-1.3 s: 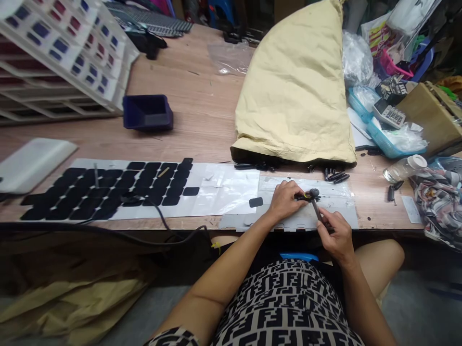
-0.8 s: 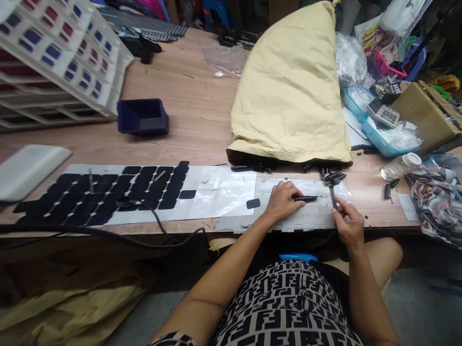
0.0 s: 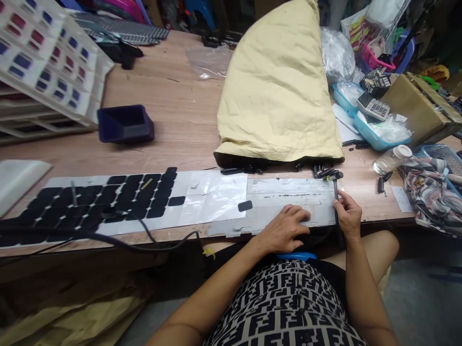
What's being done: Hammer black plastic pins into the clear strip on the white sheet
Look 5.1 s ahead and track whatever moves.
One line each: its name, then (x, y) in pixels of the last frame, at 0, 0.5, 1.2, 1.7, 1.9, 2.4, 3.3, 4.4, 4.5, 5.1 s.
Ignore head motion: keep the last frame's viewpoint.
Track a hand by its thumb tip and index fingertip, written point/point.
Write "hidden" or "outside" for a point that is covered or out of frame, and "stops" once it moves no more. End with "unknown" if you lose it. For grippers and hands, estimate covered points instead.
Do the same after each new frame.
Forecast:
small hammer with black grip: (337, 204) (337, 202) (335, 205) (313, 217) (317, 215) (337, 203) (337, 203) (338, 203) (338, 203) (311, 214)
black plastic clip: hidden (298, 165) (302, 198) (300, 199) (299, 199) (300, 202) hidden hidden hidden hidden
left hand: (303, 243)/(308, 237) (304, 166)/(299, 163) (300, 203)/(297, 198) (300, 203)/(298, 197) (300, 202)/(298, 198) (299, 204)/(297, 200) (300, 242)/(303, 237) (293, 199)/(288, 198) (297, 198)/(293, 196) (298, 198)/(294, 194)
right hand: (336, 201)/(336, 190) (336, 201)/(336, 191) (333, 207)/(334, 193) (315, 220)/(309, 206) (318, 219)/(313, 205) (336, 203)/(336, 193) (336, 202)/(337, 192) (337, 202)/(338, 191) (336, 203)/(338, 192) (312, 216)/(305, 203)

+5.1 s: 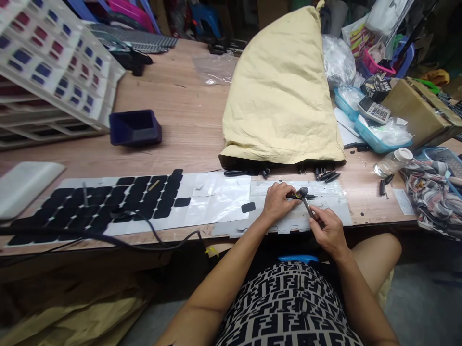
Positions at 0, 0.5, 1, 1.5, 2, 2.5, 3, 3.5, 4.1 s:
small hammer with black grip: (313, 215) (321, 214) (340, 204) (358, 199) stops
black plastic clip: (302, 196) (300, 197) (298, 242) hidden hidden hidden hidden hidden hidden
left hand: (299, 200)/(296, 196) (299, 200)/(296, 196) (301, 244)/(300, 239) (304, 243)/(303, 238) (339, 187)/(332, 191) (337, 187)/(330, 193) (336, 188)/(329, 193) (336, 187)/(329, 193) (336, 177)/(336, 171)
right hand: (313, 218)/(307, 204) (319, 216)/(316, 203) (337, 203)/(338, 193) (352, 196)/(354, 191) (356, 158)/(354, 151) (363, 153)/(364, 149) (361, 155)/(362, 158) (357, 153)/(360, 155) (347, 148)/(346, 153)

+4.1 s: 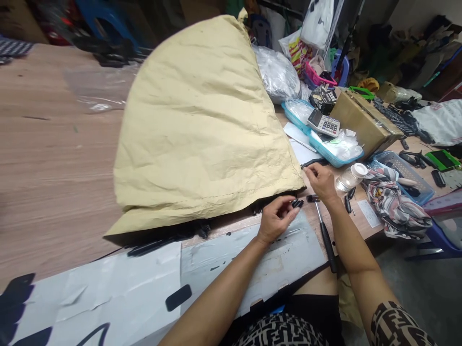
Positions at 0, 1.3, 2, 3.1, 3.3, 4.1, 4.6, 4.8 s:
black plastic clip piece: (297, 204) (275, 188) (275, 188) (275, 187) (275, 189) (279, 188) stops
left hand: (298, 209)/(296, 202) (271, 185)/(268, 184) (273, 185)/(273, 186) (270, 185)/(272, 184) (265, 184)/(268, 189) (278, 190)/(276, 185) stops
right hand: (305, 168)/(305, 173) (278, 189)/(274, 182) (278, 189)/(274, 183) (279, 186)/(276, 182) (281, 184)/(278, 181) (283, 186)/(281, 182) (281, 188)/(280, 184) (281, 189)/(278, 185)

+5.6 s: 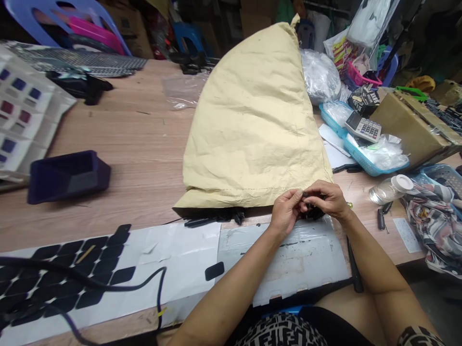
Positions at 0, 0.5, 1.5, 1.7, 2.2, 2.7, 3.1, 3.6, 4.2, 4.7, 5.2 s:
black plastic clip: hidden hidden hidden hidden (311, 205) (308, 198) stops
left hand: (304, 191)/(304, 194) (305, 190)/(306, 198) (340, 169)/(339, 166) (335, 168)/(336, 171) (311, 210)/(311, 203) (302, 204)/(303, 197) stops
right hand: (306, 198)/(305, 193) (306, 199)/(303, 196) (377, 161)/(373, 162) (375, 161)/(371, 162) (332, 181)/(333, 178) (317, 195)/(319, 192) (315, 197)/(316, 195) (315, 197)/(316, 196) (315, 197)/(311, 191) (317, 196)/(314, 193) (318, 194)/(316, 193)

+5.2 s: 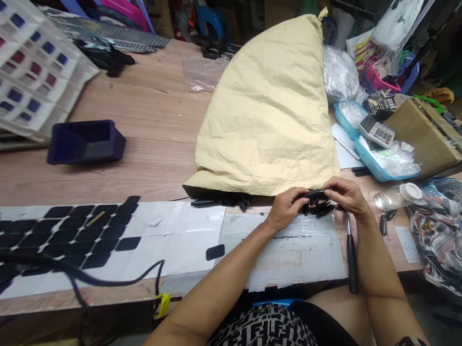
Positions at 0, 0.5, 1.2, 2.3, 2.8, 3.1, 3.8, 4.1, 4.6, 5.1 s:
right hand: (326, 192)/(323, 191) (325, 192)/(322, 190) (325, 192)/(322, 192) (321, 191)/(320, 191) (318, 194)/(318, 193) (316, 194)/(317, 194) (314, 192)/(313, 193) (311, 192)/(312, 193) (323, 195)/(321, 192) (320, 196)/(319, 194)

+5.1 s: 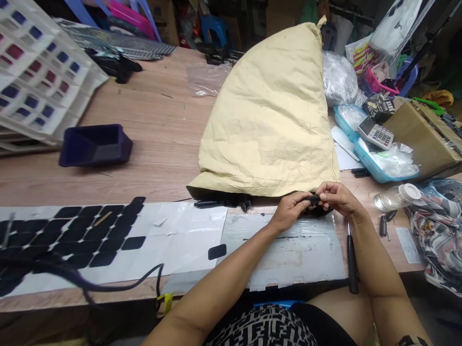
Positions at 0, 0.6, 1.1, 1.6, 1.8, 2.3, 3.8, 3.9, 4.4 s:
left hand: (310, 201)/(315, 198) (308, 198)/(311, 194) (310, 201)/(313, 204) (310, 198)/(311, 208) (309, 199)/(310, 208) (315, 205)/(311, 202) (312, 205)/(315, 199) stops

